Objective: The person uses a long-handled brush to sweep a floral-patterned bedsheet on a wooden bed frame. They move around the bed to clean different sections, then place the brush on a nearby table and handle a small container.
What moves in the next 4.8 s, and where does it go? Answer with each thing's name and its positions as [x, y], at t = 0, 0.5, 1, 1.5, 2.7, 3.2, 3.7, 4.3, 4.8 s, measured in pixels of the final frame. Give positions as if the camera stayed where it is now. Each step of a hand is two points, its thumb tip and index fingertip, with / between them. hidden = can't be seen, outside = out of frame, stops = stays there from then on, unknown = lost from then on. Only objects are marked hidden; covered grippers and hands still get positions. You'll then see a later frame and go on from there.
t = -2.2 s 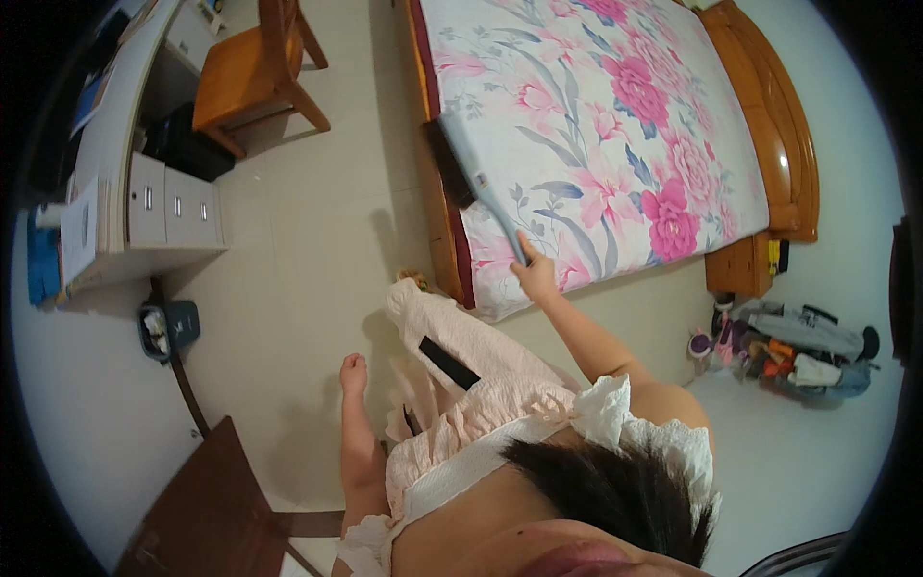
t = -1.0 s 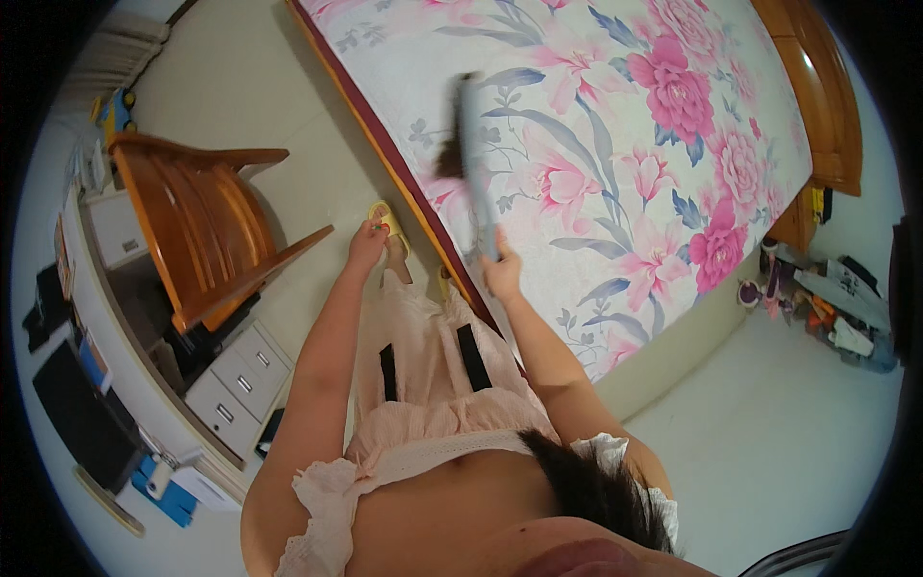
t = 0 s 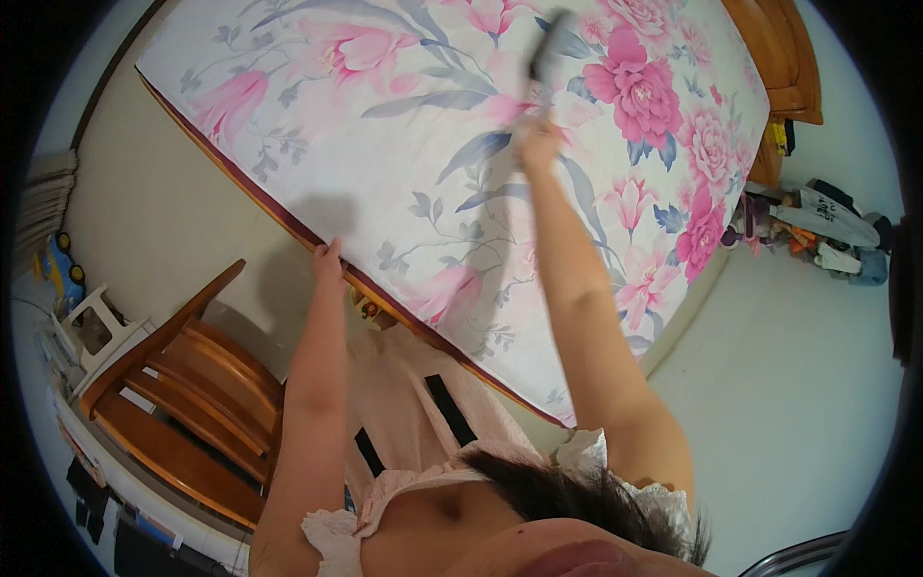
long-handled grey-blue brush: [544, 66] [520, 85] [325, 149] [329, 215] [317, 138] [485, 89] [150, 60] [139, 48] [150, 31]
large wooden slat-back chair: [190, 404] [190, 404] [190, 404] [190, 404] [199, 386] [193, 402] [176, 411] [178, 304] [178, 304]
left hand: [333, 237]/[334, 242] [339, 241]/[341, 247] [341, 240]/[344, 252] [336, 238]/[341, 246] [148, 417]/[123, 434] [159, 428]/[140, 435] [111, 396]/[92, 409] [93, 275]/[90, 280] [78, 170]/[81, 171]
right hand: [522, 122]/[522, 126] [513, 193]/[533, 175] [410, 256]/[417, 223] [422, 316]/[422, 281] [369, 240]/[374, 202] [436, 124]/[462, 117] [206, 98]/[209, 62] [169, 53]/[181, 30] [158, 47]/[175, 25]

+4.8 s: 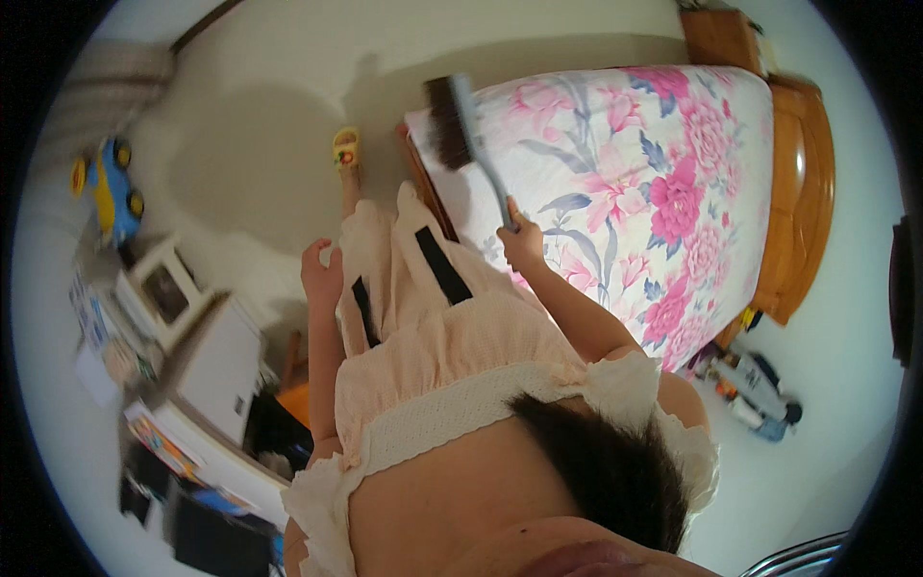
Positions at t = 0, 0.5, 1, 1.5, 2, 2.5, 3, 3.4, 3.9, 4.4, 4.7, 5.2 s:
long-handled grey-blue brush: [466, 140] [545, 128] [626, 228] [653, 249] [550, 119] [569, 189] [563, 225] [550, 234] [491, 184] [517, 138] [453, 147] [525, 108]
left hand: [335, 250]/[327, 242] [294, 129]/[291, 126] [453, 144]/[451, 99] [395, 157]/[386, 112] [393, 157]/[384, 115] [403, 156]/[393, 115] [397, 115]/[385, 111] [376, 110]/[376, 108] [448, 105]/[443, 82] [438, 148]/[439, 108] [409, 156]/[408, 133] [356, 92]/[349, 93]
right hand: [504, 229]/[513, 199] [489, 188]/[515, 179] [562, 254]/[583, 262] [622, 255]/[614, 256] [535, 206]/[546, 196] [514, 237]/[525, 237] [509, 287]/[512, 289] [480, 277]/[485, 281] [461, 281]/[468, 280] [480, 217]/[488, 219] [456, 250]/[464, 247] [505, 176]/[509, 182]

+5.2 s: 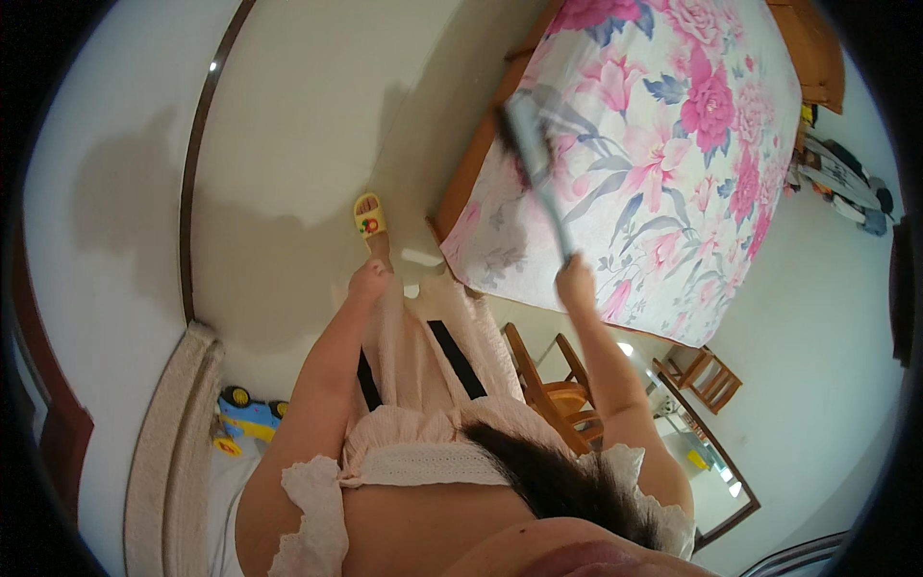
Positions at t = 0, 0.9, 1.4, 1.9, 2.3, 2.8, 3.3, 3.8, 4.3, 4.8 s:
long-handled grey-blue brush: [532, 163] [622, 147] [690, 81] [720, 166] [706, 34] [736, 103] outside [739, 84] outside [740, 12]
left hand: [386, 271]/[379, 269] [417, 80]/[410, 80] [502, 31]/[493, 29] [560, 11]/[553, 9] outside outside outside outside outside outside
right hand: [569, 263]/[574, 260] [585, 239]/[601, 236] [646, 84]/[658, 98] [677, 150]/[686, 168] [669, 23]/[678, 37] [701, 76]/[711, 94] outside [709, 44]/[715, 66] outside outside

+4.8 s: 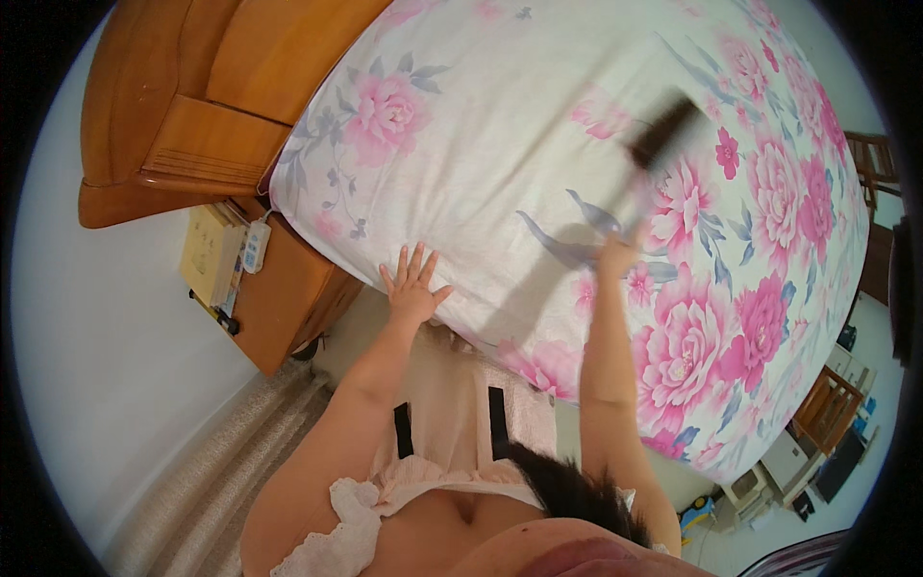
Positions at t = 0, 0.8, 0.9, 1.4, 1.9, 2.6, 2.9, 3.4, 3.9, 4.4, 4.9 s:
long-handled grey-blue brush: [659, 153] [564, 89] [416, 105] [613, 107] [353, 192] [518, 126] [463, 124] [406, 200] [380, 297] [453, 198] [462, 235]
left hand: [451, 289]/[434, 253] [428, 278]/[411, 244] [426, 280]/[412, 245] [321, 225]/[308, 208] [277, 202]/[268, 193] [277, 206]/[274, 205] [271, 202]/[267, 209] [269, 203]/[264, 210] [265, 200]/[265, 205] [289, 195]/[274, 185] [384, 320]/[365, 304]
right hand: [603, 239]/[623, 224] [526, 190]/[554, 171] [439, 213]/[456, 178] [561, 195]/[596, 177] [432, 291]/[429, 247] [501, 235]/[535, 207] [469, 250]/[492, 215] [486, 301]/[480, 260] [480, 361]/[459, 327] [494, 319]/[501, 282] [498, 355]/[504, 321]

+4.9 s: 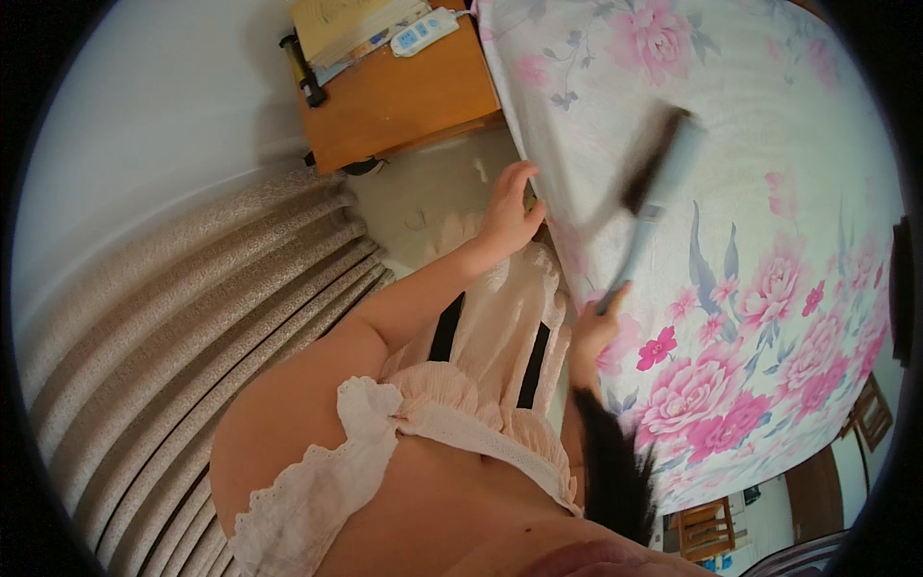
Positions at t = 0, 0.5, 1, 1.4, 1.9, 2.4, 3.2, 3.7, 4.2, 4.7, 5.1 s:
long-handled grey-blue brush: [653, 188] [521, 123] [428, 135] [392, 114] [348, 137] [364, 132] [311, 183] [284, 155] [292, 195] [298, 105] [336, 165]
yellow and black hand pump: [301, 69] [301, 69] [301, 69] [301, 67] [253, 103] [224, 134] [225, 133] [212, 145] [198, 150] [212, 139] [214, 138]
left hand: [537, 198]/[529, 170] [377, 182]/[368, 170] [313, 106]/[299, 105] [336, 86]/[308, 86] [279, 127]/[273, 126] [257, 153]/[253, 153] [261, 152]/[259, 149] [248, 163]/[246, 160] [238, 166]/[236, 163] [251, 156]/[249, 154] [251, 154]/[248, 153]
right hand: [602, 304]/[633, 282] [520, 270]/[533, 234] [458, 266]/[454, 228] [429, 240]/[418, 199] [414, 244]/[403, 202] [413, 254]/[403, 210] [388, 262]/[376, 219] [363, 228]/[337, 191] [358, 244]/[340, 206] [346, 176]/[338, 139] [374, 280]/[380, 241]

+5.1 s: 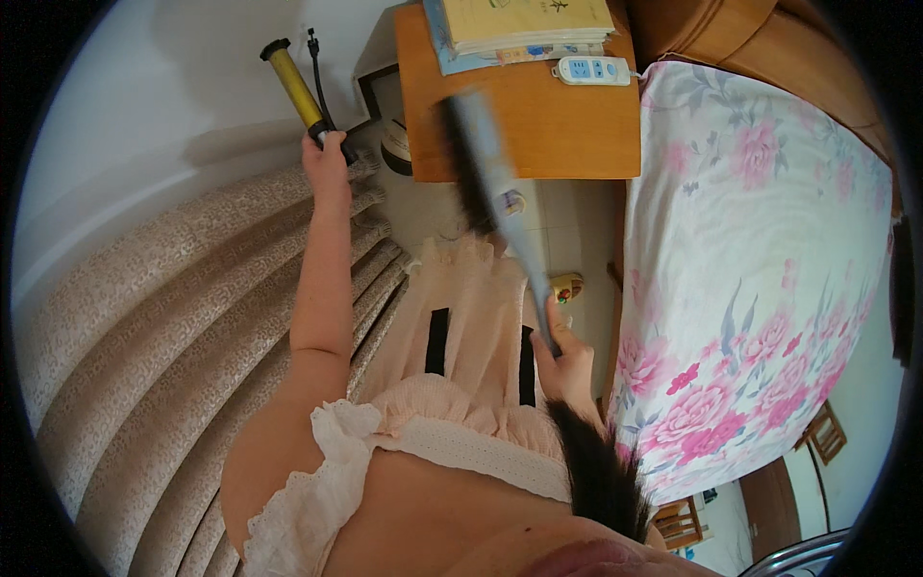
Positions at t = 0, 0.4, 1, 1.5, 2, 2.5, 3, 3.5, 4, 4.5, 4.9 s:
long-handled grey-blue brush: [495, 190] [436, 183] [527, 164] [567, 157] [510, 167] [466, 182] [489, 163] [439, 195] [434, 42] [447, 102] [440, 231]
yellow and black hand pump: [297, 92] [308, 84] [305, 90] [319, 95] [314, 101] [300, 104] [306, 107] [303, 110] [291, 109] [302, 106] [327, 63]
left hand: [339, 131]/[326, 126] [348, 124]/[339, 120] [345, 130]/[333, 125] [356, 135]/[344, 130] [351, 140]/[342, 137] [341, 140]/[330, 135] [345, 143]/[335, 139] [338, 143]/[328, 140] [329, 144]/[318, 139] [340, 143]/[333, 142] [362, 99]/[350, 97]
right hand: [540, 337]/[554, 297] [492, 315]/[501, 278] [510, 302]/[535, 269] [546, 295]/[562, 266] [510, 300]/[527, 269] [498, 306]/[506, 274] [512, 298]/[525, 264] [486, 308]/[497, 274] [472, 159]/[471, 114] [490, 226]/[497, 190] [518, 322]/[517, 288]

